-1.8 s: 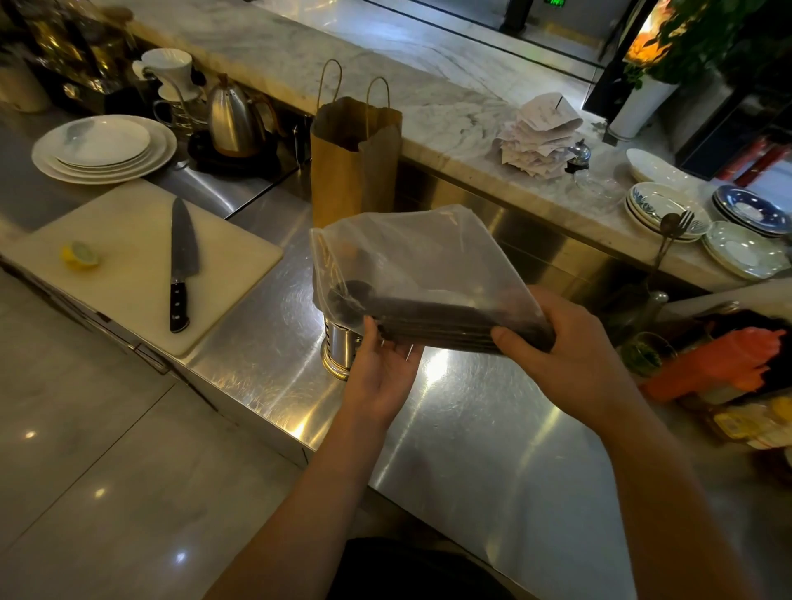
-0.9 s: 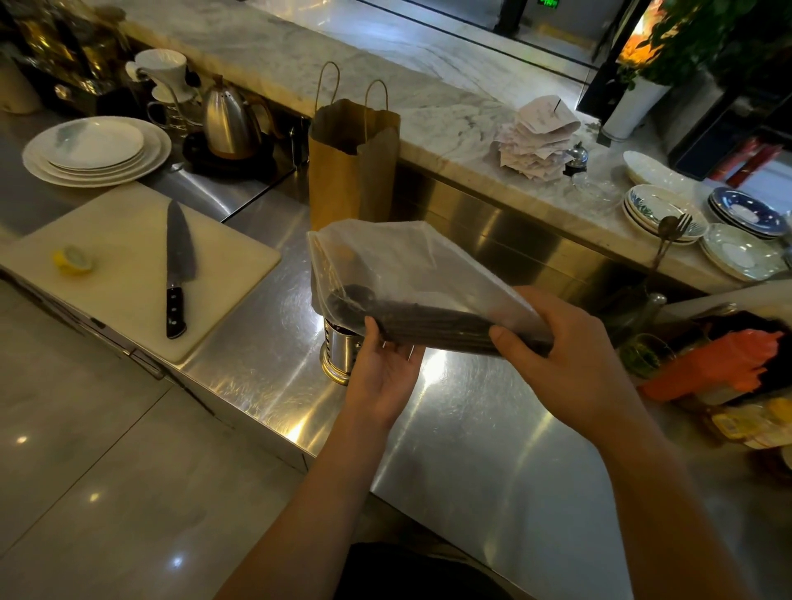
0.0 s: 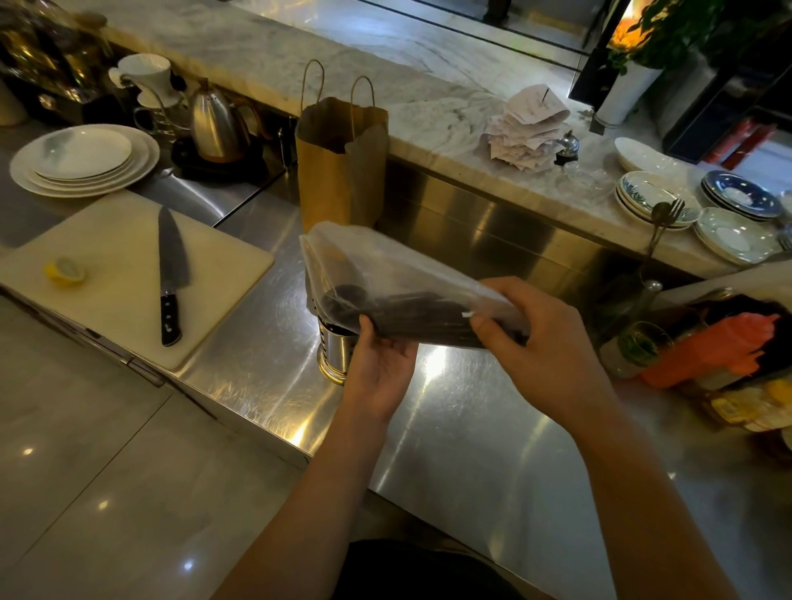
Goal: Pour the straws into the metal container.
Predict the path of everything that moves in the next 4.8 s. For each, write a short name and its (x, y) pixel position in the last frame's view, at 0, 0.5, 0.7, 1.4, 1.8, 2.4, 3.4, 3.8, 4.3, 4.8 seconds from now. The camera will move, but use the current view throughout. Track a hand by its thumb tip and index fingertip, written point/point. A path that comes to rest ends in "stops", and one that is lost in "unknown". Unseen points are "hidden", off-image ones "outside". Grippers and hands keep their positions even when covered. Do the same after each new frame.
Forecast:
clear plastic zip bag: (408, 288) (412, 285) (418, 288) (421, 283) (405, 276) (391, 280) (376, 273) stops
bunch of black straws: (421, 319) (416, 318) (416, 320) (397, 310) (384, 309) (369, 305) (360, 300) (359, 299) (357, 298) (345, 299)
left hand: (373, 310)/(399, 299) (353, 306)/(395, 305) (357, 305)/(396, 305) (358, 306)/(395, 306) (364, 307)/(395, 300) (368, 312)/(393, 303) (365, 313)/(381, 303) (369, 315)/(381, 305) (369, 311)/(389, 306) (366, 309)/(390, 306)
right hand: (480, 309)/(477, 278) (481, 306)/(479, 275) (478, 307)/(475, 280) (481, 296)/(479, 265) (463, 285)/(462, 253) (442, 278)/(440, 251) (431, 270)/(428, 248) (433, 260)/(428, 238) (438, 255)/(432, 235) (433, 253)/(426, 235)

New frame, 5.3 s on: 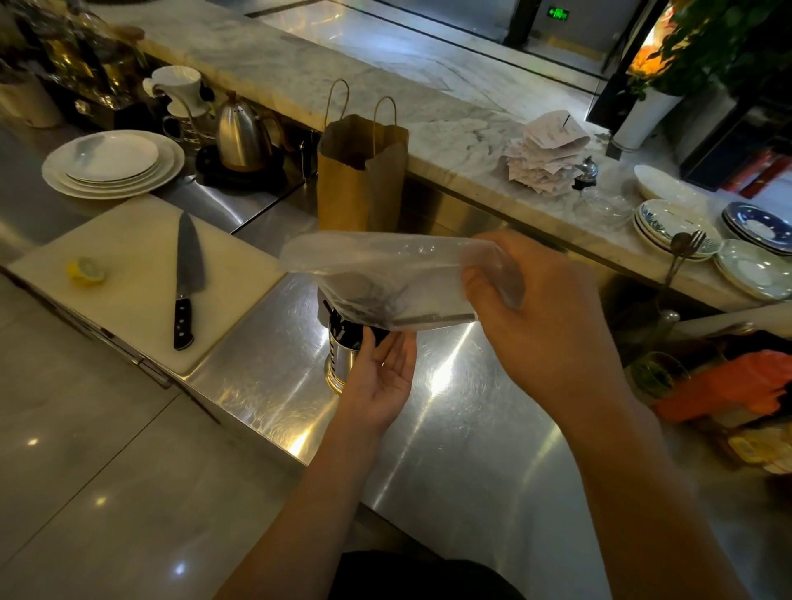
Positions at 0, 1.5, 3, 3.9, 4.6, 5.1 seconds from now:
clear plastic zip bag: (400, 275) (421, 274) (503, 286) (541, 289) (503, 341) (493, 337)
bunch of black straws: (355, 312) (354, 316) (363, 315) (363, 315) (366, 317) (379, 312)
left hand: (379, 321)/(410, 324) (374, 327)/(408, 324) (391, 330)/(399, 326) (389, 341)/(388, 332) (371, 339)/(352, 344) (399, 305)/(409, 275)
right hand: (468, 261)/(458, 241) (497, 249)/(489, 228) (596, 313)/(591, 297) (599, 352)/(594, 343) (539, 402)/(534, 394) (535, 394)/(525, 389)

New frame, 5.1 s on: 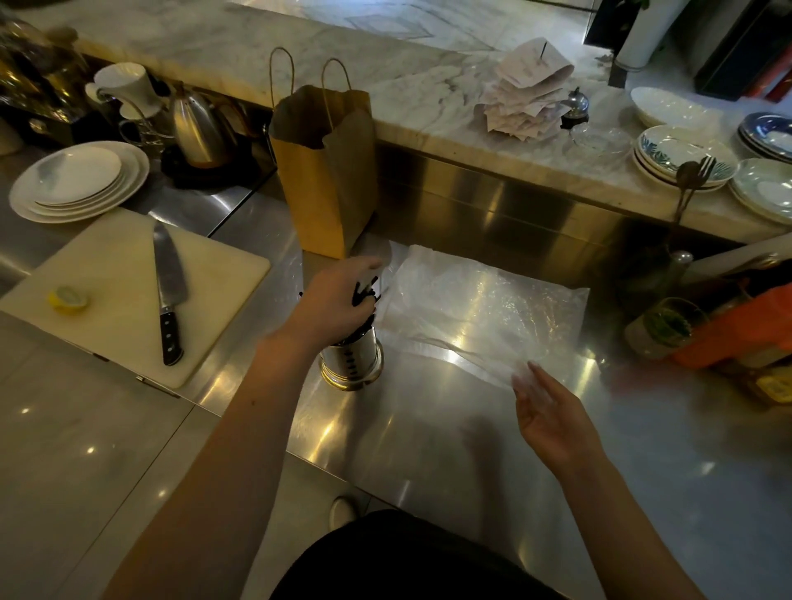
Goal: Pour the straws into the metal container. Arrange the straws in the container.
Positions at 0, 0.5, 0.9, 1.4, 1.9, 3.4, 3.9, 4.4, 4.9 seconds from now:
clear plastic zip bag: (483, 312) (489, 330) (488, 359) (477, 362) (469, 339) stops
bunch of black straws: (356, 303) (358, 306) (357, 313) (342, 311) (342, 311) (376, 320) (381, 326) stops
left hand: (373, 294)/(380, 260) (375, 299)/(381, 296) (366, 300)/(371, 296) (349, 342)/(321, 277) (342, 353)/(319, 293) (380, 332)/(389, 281) (376, 330)/(396, 287) (364, 315)/(370, 293) (369, 313)/(371, 286)
right hand: (530, 369)/(522, 363) (529, 388)/(530, 385) (518, 401)/(510, 407) (503, 411)/(540, 430) (364, 365)/(415, 328) (382, 317)/(400, 297) (385, 320)/(409, 290) (392, 337)/(409, 323) (412, 325)/(409, 318)

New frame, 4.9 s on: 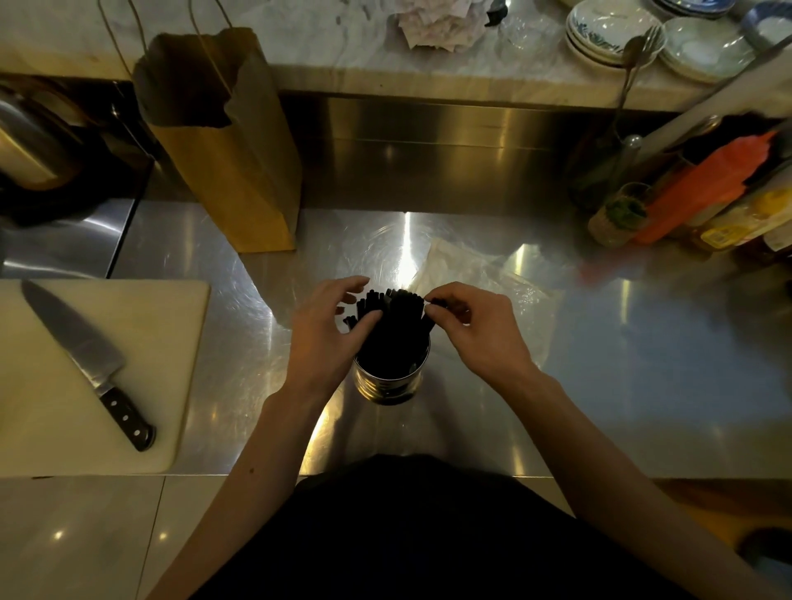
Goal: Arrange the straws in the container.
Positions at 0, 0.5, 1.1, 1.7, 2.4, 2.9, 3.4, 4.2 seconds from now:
left hand: (379, 310)/(368, 279) (380, 297)/(369, 271) (381, 259)/(364, 237) (338, 262)/(352, 247) (381, 336)/(380, 299) (371, 332)/(385, 313) (373, 324)/(386, 306) (433, 293)/(422, 245)
right hand: (431, 305)/(425, 300) (509, 246)/(503, 234) (481, 279)/(474, 272) (431, 317)/(427, 305) (404, 296)/(399, 276) (408, 295)/(402, 290) (427, 271)/(420, 262) (451, 207)/(443, 198)

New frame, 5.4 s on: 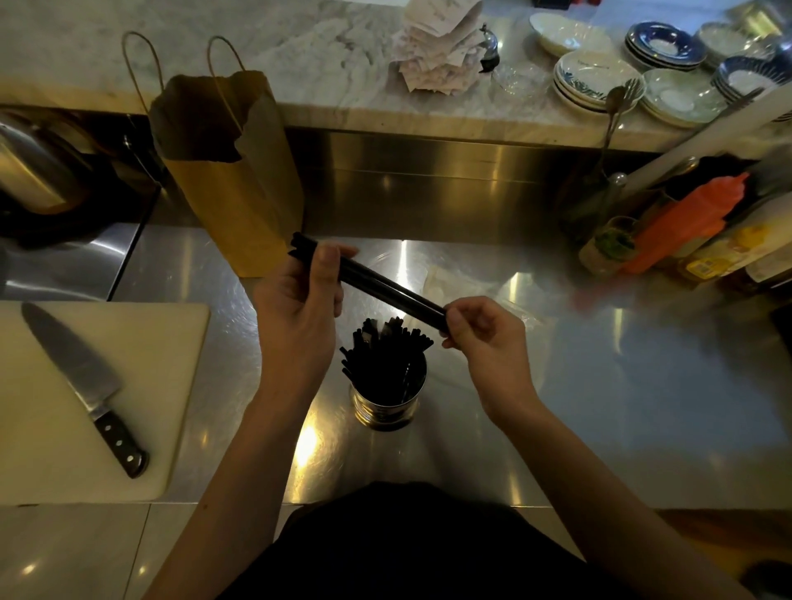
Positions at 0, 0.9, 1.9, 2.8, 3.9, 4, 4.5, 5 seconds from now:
left hand: (320, 241)/(352, 247) (366, 341)/(377, 322) (377, 374)/(389, 342) (371, 343)/(372, 316) (353, 290)/(371, 296) (357, 294)/(373, 309) (406, 361)/(407, 350) (411, 366)/(360, 293)
right hand: (451, 314)/(447, 311) (434, 324)/(425, 322) (402, 337)/(391, 328) (459, 262)/(461, 255) (441, 333)/(434, 330) (430, 343)/(425, 338) (443, 341)/(439, 332) (421, 350)/(427, 317)

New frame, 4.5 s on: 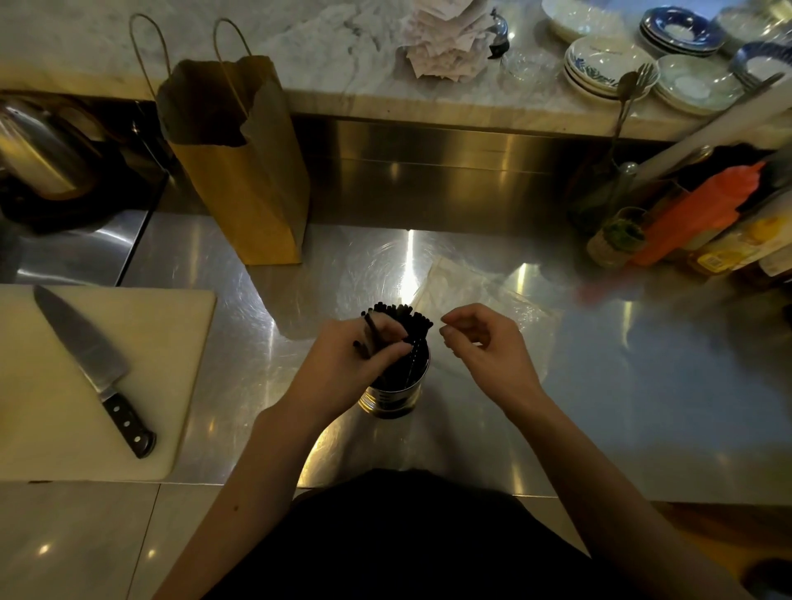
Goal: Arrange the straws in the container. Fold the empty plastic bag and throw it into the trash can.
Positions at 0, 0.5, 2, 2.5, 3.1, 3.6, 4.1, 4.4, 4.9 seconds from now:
clear plastic zip bag: (489, 312) (489, 312) (489, 312) (489, 312) (489, 327) (520, 314) (541, 288) (529, 284) (461, 269)
left hand: (407, 346)/(408, 335) (412, 352)/(363, 279) (443, 303)/(425, 264) (520, 303)/(483, 279) (490, 339)/(427, 330) (488, 314)/(483, 315) (509, 283)/(504, 274) (476, 263)/(465, 245) (388, 264)/(382, 240)
right hand: (445, 327)/(441, 318) (422, 337)/(430, 304) (477, 294)/(478, 270) (517, 275)/(515, 256) (501, 295)/(498, 278) (550, 279)/(544, 283) (594, 272)/(585, 265) (589, 268)/(585, 258) (527, 167)/(508, 169)

